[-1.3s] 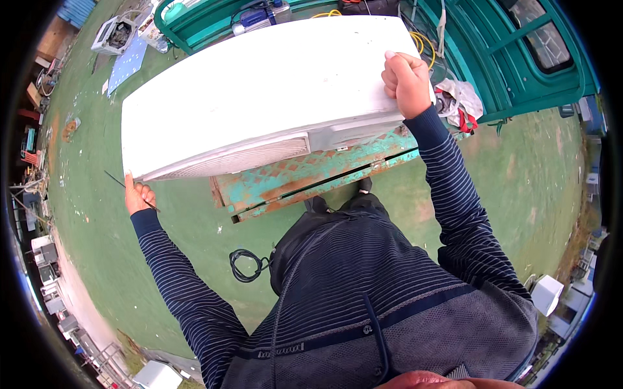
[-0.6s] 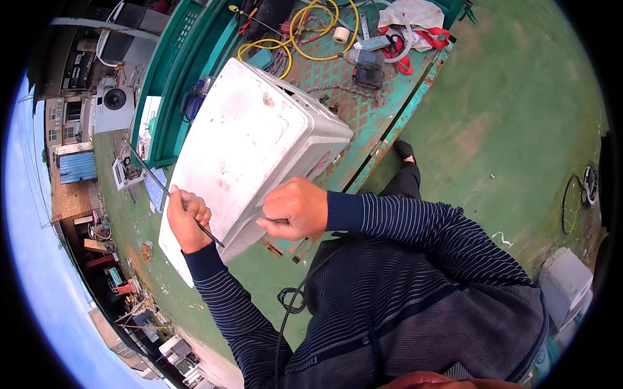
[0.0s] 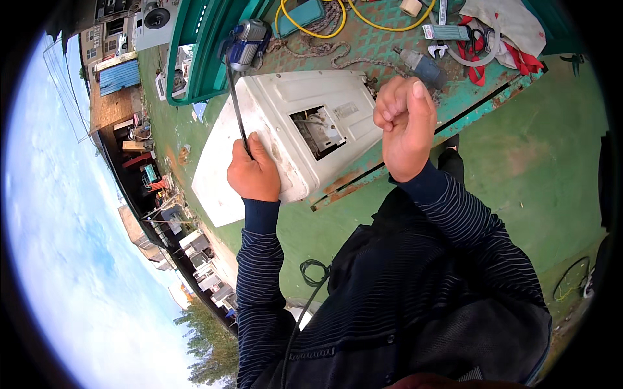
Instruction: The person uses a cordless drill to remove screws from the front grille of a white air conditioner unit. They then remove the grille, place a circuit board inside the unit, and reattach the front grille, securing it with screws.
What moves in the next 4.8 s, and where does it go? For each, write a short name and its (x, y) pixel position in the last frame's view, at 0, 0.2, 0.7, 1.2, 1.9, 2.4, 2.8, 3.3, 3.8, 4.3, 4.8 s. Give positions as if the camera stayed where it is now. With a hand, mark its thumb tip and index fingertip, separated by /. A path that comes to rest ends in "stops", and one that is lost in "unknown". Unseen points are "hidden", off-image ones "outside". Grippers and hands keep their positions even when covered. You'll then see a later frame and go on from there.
long black screwdriver bit: (240, 122) (235, 128) (236, 125) (244, 125) (236, 139) (415, 262) (392, 246) (341, 258) (382, 278) (365, 294) (305, 296)
blue-grey cordless drill: (424, 68) (424, 68) (424, 68) (424, 68) (424, 68) (424, 66) (462, 175) (428, 301) (443, 331) (402, 349) (356, 337)
left hand: (254, 134)/(256, 151) (253, 140)/(256, 157) (256, 142)/(259, 159) (258, 141)/(263, 155) (250, 152)/(257, 167) (403, 254)/(413, 260) (382, 242)/(395, 247) (323, 251)/(342, 256) (372, 271)/(387, 276) (360, 290)/(370, 294) (303, 298)/(319, 301)
right hand: (416, 78)/(408, 117) (393, 59)/(391, 106) (360, 113)/(370, 145) (324, 0)/(336, 29) (460, 77)/(451, 58) (432, 80)/(428, 66) (471, 168)/(463, 152) (440, 277)/(436, 264) (443, 304)/(449, 297) (406, 323)/(409, 319) (363, 313)/(365, 304)

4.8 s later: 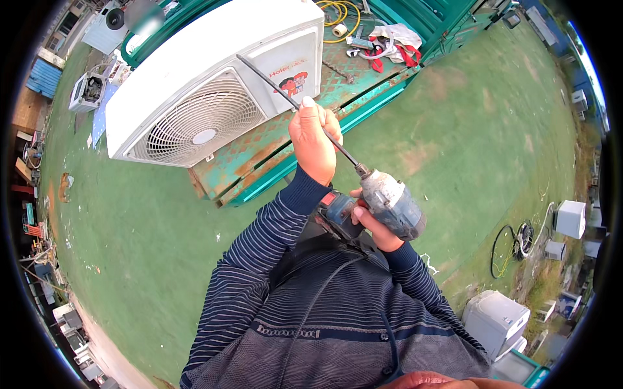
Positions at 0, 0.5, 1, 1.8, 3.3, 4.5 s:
long black screwdriver bit: (300, 111) (335, 110) (335, 116) (334, 112) (298, 116) (290, 101)
blue-grey cordless drill: (386, 205) (389, 230) (397, 227) (367, 215) (330, 200) (322, 167)
handful of small screws: hidden (290, 139) (285, 117) (271, 104) (261, 79) (263, 70)
left hand: (304, 98)/(319, 122) (278, 125)/(294, 118) (278, 102)/(290, 96) (277, 93)/(282, 82) (262, 54)/(269, 58) (262, 49)/(271, 47)
right hand: (358, 211)/(355, 195) (367, 225)/(369, 210) (367, 224)/(372, 210) (350, 221)/(355, 210) (326, 215)/(334, 199) (314, 193)/(318, 173)

